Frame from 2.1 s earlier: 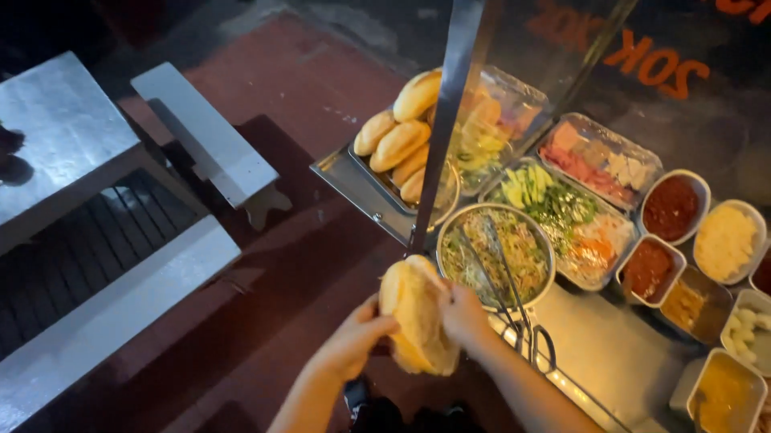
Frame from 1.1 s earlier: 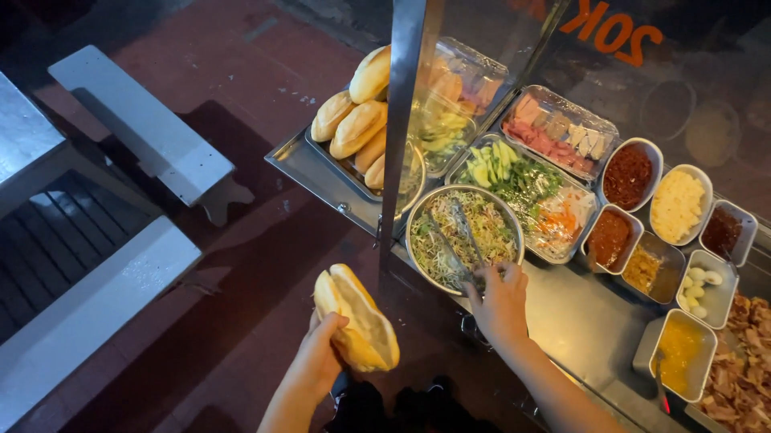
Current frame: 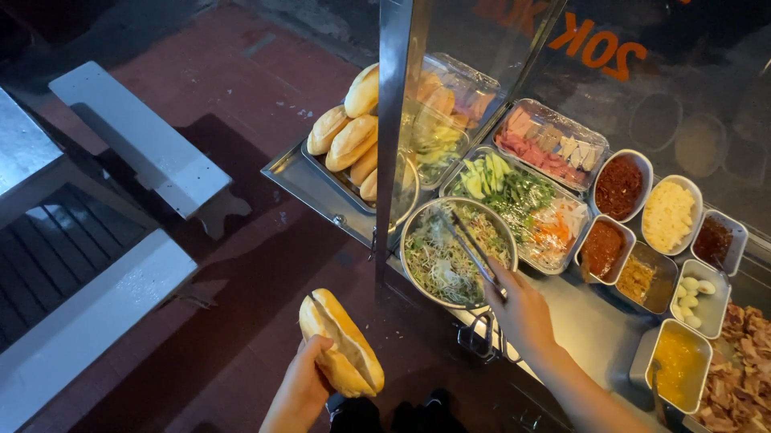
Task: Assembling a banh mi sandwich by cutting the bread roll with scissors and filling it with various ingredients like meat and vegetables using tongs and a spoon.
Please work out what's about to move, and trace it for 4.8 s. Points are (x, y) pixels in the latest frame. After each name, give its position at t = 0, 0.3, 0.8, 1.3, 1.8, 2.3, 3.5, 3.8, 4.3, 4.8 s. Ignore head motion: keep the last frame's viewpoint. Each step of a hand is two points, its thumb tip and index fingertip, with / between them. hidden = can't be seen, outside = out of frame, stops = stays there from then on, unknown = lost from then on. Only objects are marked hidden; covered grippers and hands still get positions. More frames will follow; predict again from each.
golden bread roll: (341, 344) (343, 348) (348, 350) (339, 357) (347, 354) (349, 357) (414, 338) (434, 316) (438, 259) (458, 255)
metal tongs: (476, 255) (490, 265) (455, 276) (494, 276) (471, 282) (465, 271) (476, 276) (478, 277) (489, 269) (498, 276)
left hand: (328, 342)/(330, 327) (331, 344)/(337, 333) (336, 349)/(346, 340) (324, 353)/(338, 350) (336, 354)/(351, 353) (339, 355)/(357, 350) (404, 336)/(404, 317) (428, 311)/(426, 297) (442, 250)/(440, 244) (445, 261)/(442, 236)
right hand: (484, 288)/(487, 258) (498, 300)/(508, 274) (464, 303)/(470, 274) (494, 309)/(508, 286) (480, 313)/(482, 282) (470, 301)/(483, 270) (481, 296)/(481, 270) (478, 299)/(481, 271) (498, 298)/(498, 280) (498, 307)/(510, 289)

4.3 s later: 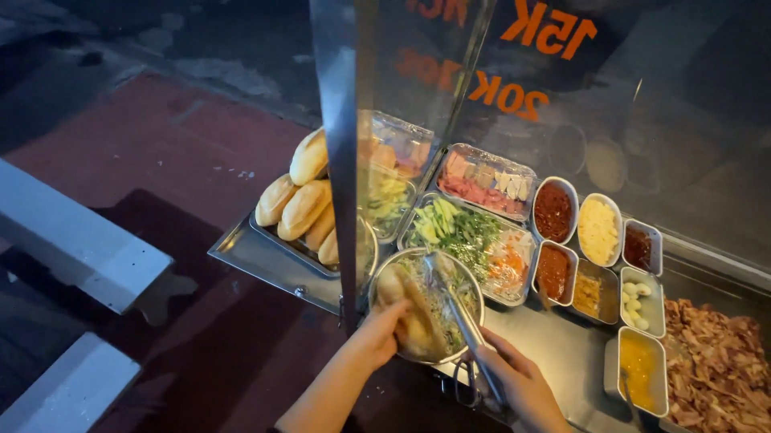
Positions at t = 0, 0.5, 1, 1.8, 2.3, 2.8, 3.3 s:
golden bread roll: (410, 313) (429, 306) (404, 295) (410, 305) (410, 305) (403, 326) (407, 346)
metal tongs: (464, 322) (472, 323) (454, 329) (451, 324) (456, 321) (453, 301) (438, 323)
left hand: (412, 303)/(409, 296) (418, 315)/(410, 288) (401, 301)/(393, 306) (410, 315)/(397, 307) (409, 310)/(399, 291) (388, 309)/(407, 311) (400, 336)/(409, 316)
right hand: (477, 348)/(473, 327) (478, 353)/(484, 331) (474, 370)/(474, 338) (468, 371)/(473, 337) (476, 365)/(479, 333) (460, 333)/(471, 308) (449, 367)/(454, 338)

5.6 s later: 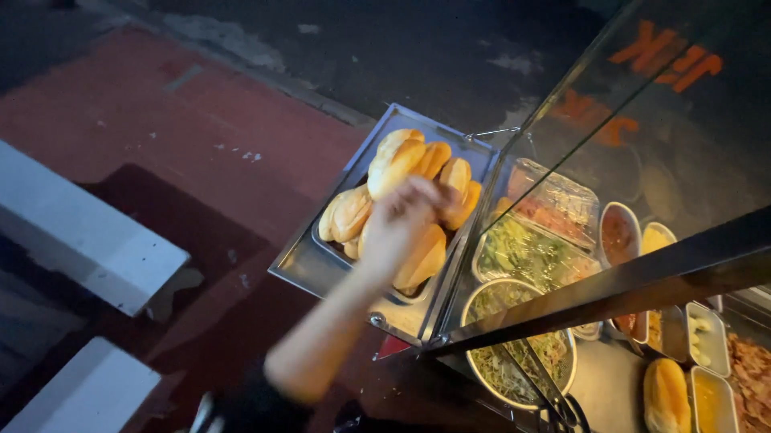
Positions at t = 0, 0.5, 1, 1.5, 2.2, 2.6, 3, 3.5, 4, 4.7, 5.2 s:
golden bread roll: (395, 162) (391, 151) (335, 247) (350, 432) outside outside outside outside outside outside outside
black-handled scissors: (564, 411) (564, 411) (564, 411) (561, 411) outside outside outside outside outside outside outside
left hand: (396, 216)/(433, 213) (411, 168)/(373, 147) (318, 225)/(350, 232) (310, 426)/(345, 396) outside/(371, 417) (294, 426)/(337, 401) (337, 424)/(390, 404) (343, 432)/(359, 406) outside/(390, 411) outside/(373, 419) outside

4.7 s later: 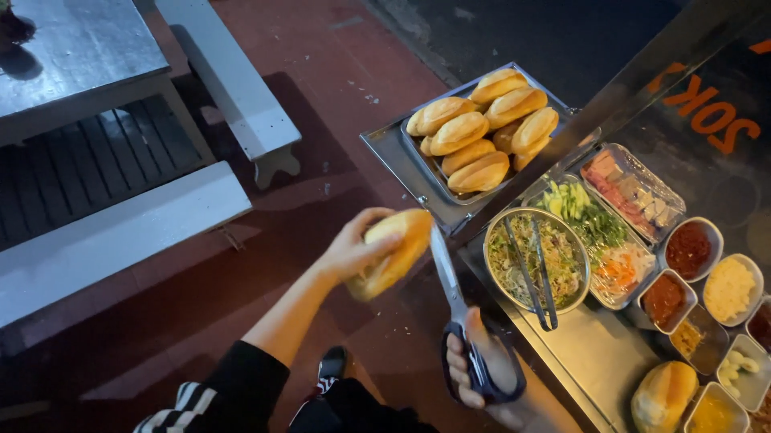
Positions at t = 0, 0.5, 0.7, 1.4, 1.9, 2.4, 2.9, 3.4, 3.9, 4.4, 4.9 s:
golden bread roll: (390, 253) (348, 267) (373, 271) (432, 301) (438, 319) (447, 315) (454, 342) (455, 340) (456, 338) (444, 317) (401, 258)
black-handled scissors: (461, 316) (558, 411) (579, 374) (561, 342) stops
left hand: (400, 238)/(395, 218) (346, 237)/(342, 259) (351, 241)/(380, 258) (439, 291)/(419, 271) (448, 333)/(426, 282) (443, 343)/(430, 289) (421, 331)/(432, 300) (424, 337)/(448, 311) (474, 340)/(430, 295) (426, 307)/(437, 278) (406, 248)/(384, 228)
right hand: (477, 309)/(455, 349) (540, 425)/outside (568, 389)/(583, 393) (431, 323)/(466, 275) (445, 335)/(466, 289) (480, 323)/(476, 301) (475, 353)/(477, 328) (494, 332)/(470, 337) (460, 356)/(464, 318) (476, 344)/(468, 294) (501, 282)/(508, 270)

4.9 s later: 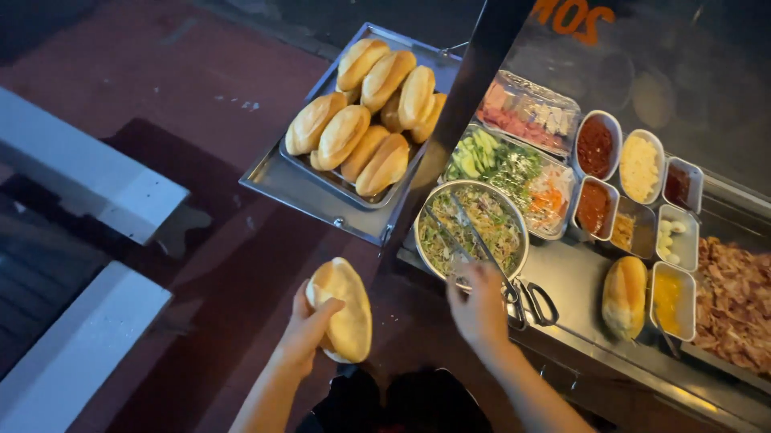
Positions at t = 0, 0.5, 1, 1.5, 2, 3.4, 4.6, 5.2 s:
golden bread roll: (341, 309) (349, 285) (348, 287) (363, 286) (364, 287) (363, 302) (353, 307) (393, 298)
metal tongs: (470, 244) (499, 247) (508, 265) (522, 256) (478, 250) (502, 248) (489, 248) (492, 236)
left hand: (340, 302)/(311, 282) (350, 274)/(324, 263) (342, 275)/(324, 269) (357, 276)/(340, 272) (360, 278)/(342, 276) (358, 291)/(342, 289) (348, 300)/(334, 296) (390, 287)/(377, 277)
right hand: (449, 280)/(451, 263) (518, 296)/(520, 281) (535, 292)/(529, 269) (537, 287)/(545, 262) (489, 289)/(495, 259) (514, 276)/(517, 250) (498, 268)/(498, 244) (509, 272)/(511, 247)

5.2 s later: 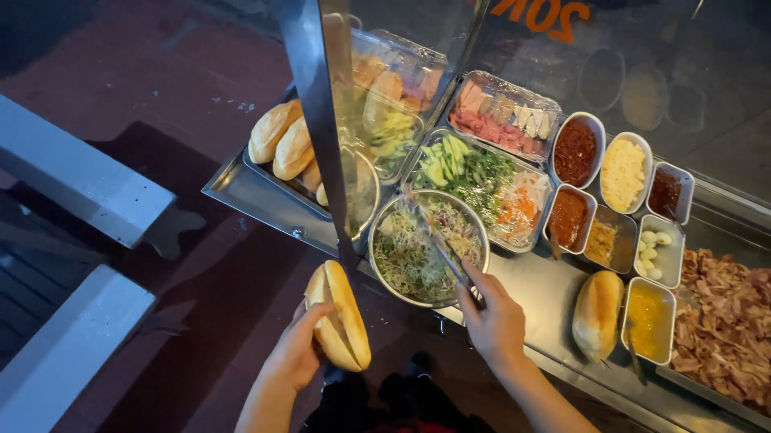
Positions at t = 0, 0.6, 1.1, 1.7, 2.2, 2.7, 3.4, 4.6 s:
golden bread roll: (337, 315) (342, 320) (344, 321) (338, 328) (339, 332) (357, 335) (407, 267) (427, 249)
metal tongs: (446, 250) (460, 271) (469, 289) (462, 281) (422, 265) (436, 254) (486, 257) (453, 275)
left hand: (331, 305)/(326, 292) (337, 308)/(330, 297) (339, 309)/(332, 298) (334, 317)/(328, 304) (336, 321)/(329, 307) (355, 325)/(348, 310) (405, 258)/(395, 249) (431, 250)/(392, 226)
right hand: (460, 290)/(463, 263) (471, 313)/(485, 281) (492, 342)/(497, 316) (475, 324)/(488, 296) (430, 304)/(444, 272) (450, 289)/(459, 263) (497, 296)/(505, 272) (456, 308)/(469, 279)

